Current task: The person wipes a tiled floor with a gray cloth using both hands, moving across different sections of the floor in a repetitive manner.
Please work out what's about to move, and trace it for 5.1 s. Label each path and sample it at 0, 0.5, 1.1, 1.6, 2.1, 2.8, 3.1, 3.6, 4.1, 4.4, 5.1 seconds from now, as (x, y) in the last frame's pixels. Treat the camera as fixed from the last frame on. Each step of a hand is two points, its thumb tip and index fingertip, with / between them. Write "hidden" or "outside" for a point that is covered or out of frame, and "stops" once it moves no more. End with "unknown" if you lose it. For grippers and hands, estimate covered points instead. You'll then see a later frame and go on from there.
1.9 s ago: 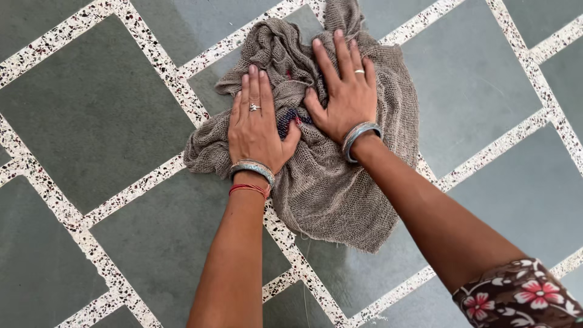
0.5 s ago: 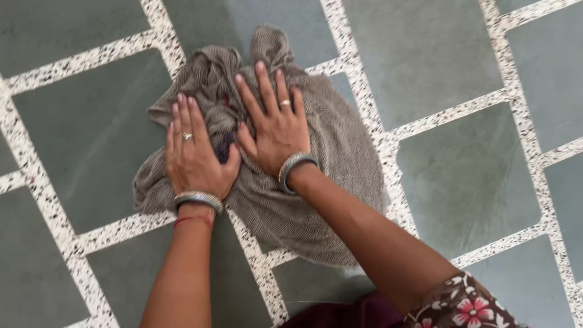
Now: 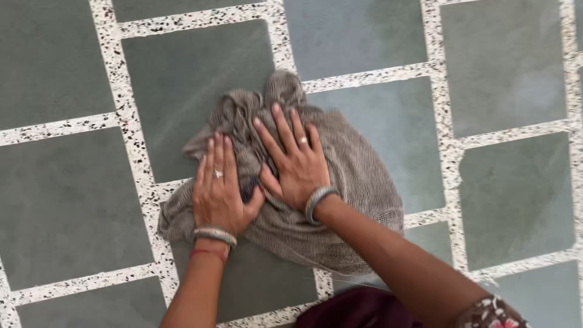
gray cleaning cloth: (284, 178) (224, 231) (150, 209) (88, 225) (52, 285) outside outside outside outside outside outside
left hand: (255, 188)/(223, 141) (205, 241)/(158, 208) (136, 234)/(73, 212) (61, 233)/outside (26, 290)/outside outside outside outside outside outside outside
right hand: (263, 170)/(260, 122) (200, 224)/(180, 181) (127, 218)/(100, 175) (47, 212)/(15, 173) (5, 271)/outside outside outside outside outside outside outside

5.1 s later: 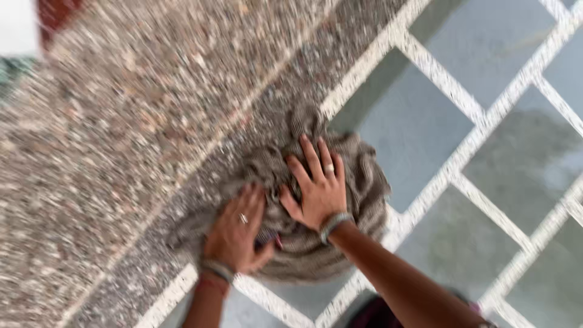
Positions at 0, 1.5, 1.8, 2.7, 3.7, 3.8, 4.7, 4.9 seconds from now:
gray cleaning cloth: (291, 202) (302, 278) (306, 246) (419, 290) outside outside outside outside
left hand: (274, 239)/(258, 191) (296, 295)/(262, 254) (287, 245)/(267, 202) (415, 300)/(410, 256) outside/(475, 317) outside/(495, 295) outside outside
right hand: (285, 189)/(292, 159) (310, 277)/(316, 242) (315, 221)/(320, 187) (435, 290)/(447, 257) outside outside/(514, 305) outside outside

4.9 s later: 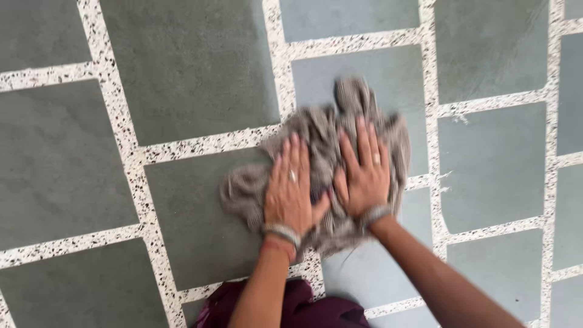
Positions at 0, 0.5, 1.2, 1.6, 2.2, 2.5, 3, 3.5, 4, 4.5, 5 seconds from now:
gray cleaning cloth: (326, 171) (344, 215) (348, 213) (350, 215) (418, 207) (438, 237) (448, 145) (488, 144) (507, 122) (504, 207) (468, 282)
left hand: (327, 193)/(300, 141) (340, 232)/(322, 183) (341, 224)/(325, 173) (348, 230)/(328, 190) (407, 199)/(396, 153) (428, 248)/(424, 198) (440, 140)/(438, 87) (481, 132)/(482, 76) (500, 131)/(503, 78) (490, 206)/(489, 157) (460, 291)/(458, 243)
right hand: (338, 168)/(343, 129) (358, 213)/(363, 179) (360, 206)/(365, 171) (365, 217)/(371, 185) (426, 181)/(438, 146) (441, 222)/(456, 182) (453, 117)/(475, 76) (497, 106)/(521, 67) (523, 108)/(544, 72) (509, 182)/(527, 148) (473, 273)/(492, 242)

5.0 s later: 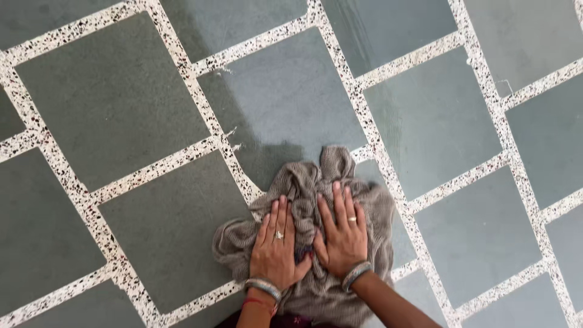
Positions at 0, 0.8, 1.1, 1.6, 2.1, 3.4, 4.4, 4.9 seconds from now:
gray cleaning cloth: (312, 237) (241, 277) (194, 217) (145, 293) outside outside outside outside
left hand: (314, 249)/(289, 198) (229, 294)/(192, 254) (172, 216)/(121, 190) (137, 308)/(80, 291) outside outside outside outside
right hand: (318, 226)/(326, 187) (227, 274)/(219, 236) (182, 194)/(175, 158) (134, 293)/(110, 263) outside outside outside outside

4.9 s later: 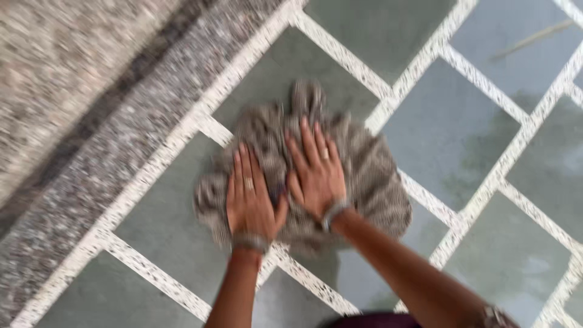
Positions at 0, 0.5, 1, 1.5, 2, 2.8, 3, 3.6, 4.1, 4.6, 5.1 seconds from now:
gray cleaning cloth: (301, 171) (236, 108) (225, 183) (210, 163) (171, 195) (133, 249) (139, 306) (75, 302) (70, 326) outside outside
left hand: (282, 193)/(248, 154) (213, 96)/(174, 63) (215, 196)/(164, 164) (188, 188)/(140, 156) (142, 193)/(87, 165) (112, 256)/(51, 242) outside/(82, 320) (75, 311)/(3, 308) outside outside outside
right hand: (290, 172)/(291, 132) (219, 69)/(216, 34) (210, 174)/(189, 134) (188, 160)/(162, 123) (136, 164)/(113, 132) (106, 226)/(71, 204) (137, 309)/(99, 284) (66, 284)/(21, 263) (46, 307)/(8, 285) outside outside

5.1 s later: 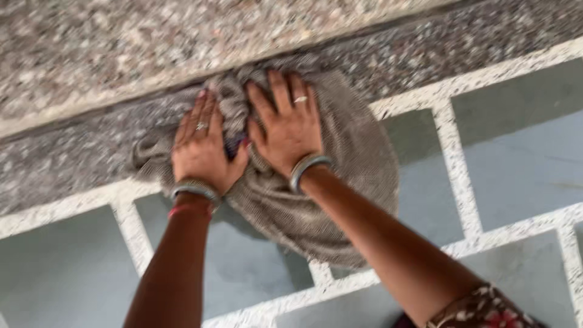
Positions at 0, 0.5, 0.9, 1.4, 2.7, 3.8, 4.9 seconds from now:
gray cleaning cloth: (278, 162) (240, 252) (192, 193) (155, 221) (71, 308) outside outside
left hand: (243, 138)/(212, 92) (227, 262)/(186, 224) (172, 202)/(111, 174) (122, 215)/(62, 189) (59, 315)/outside outside outside
right hand: (254, 119)/(255, 84) (224, 246)/(215, 209) (168, 178)/(154, 140) (121, 194)/(98, 159) (73, 281)/(35, 256) outside outside

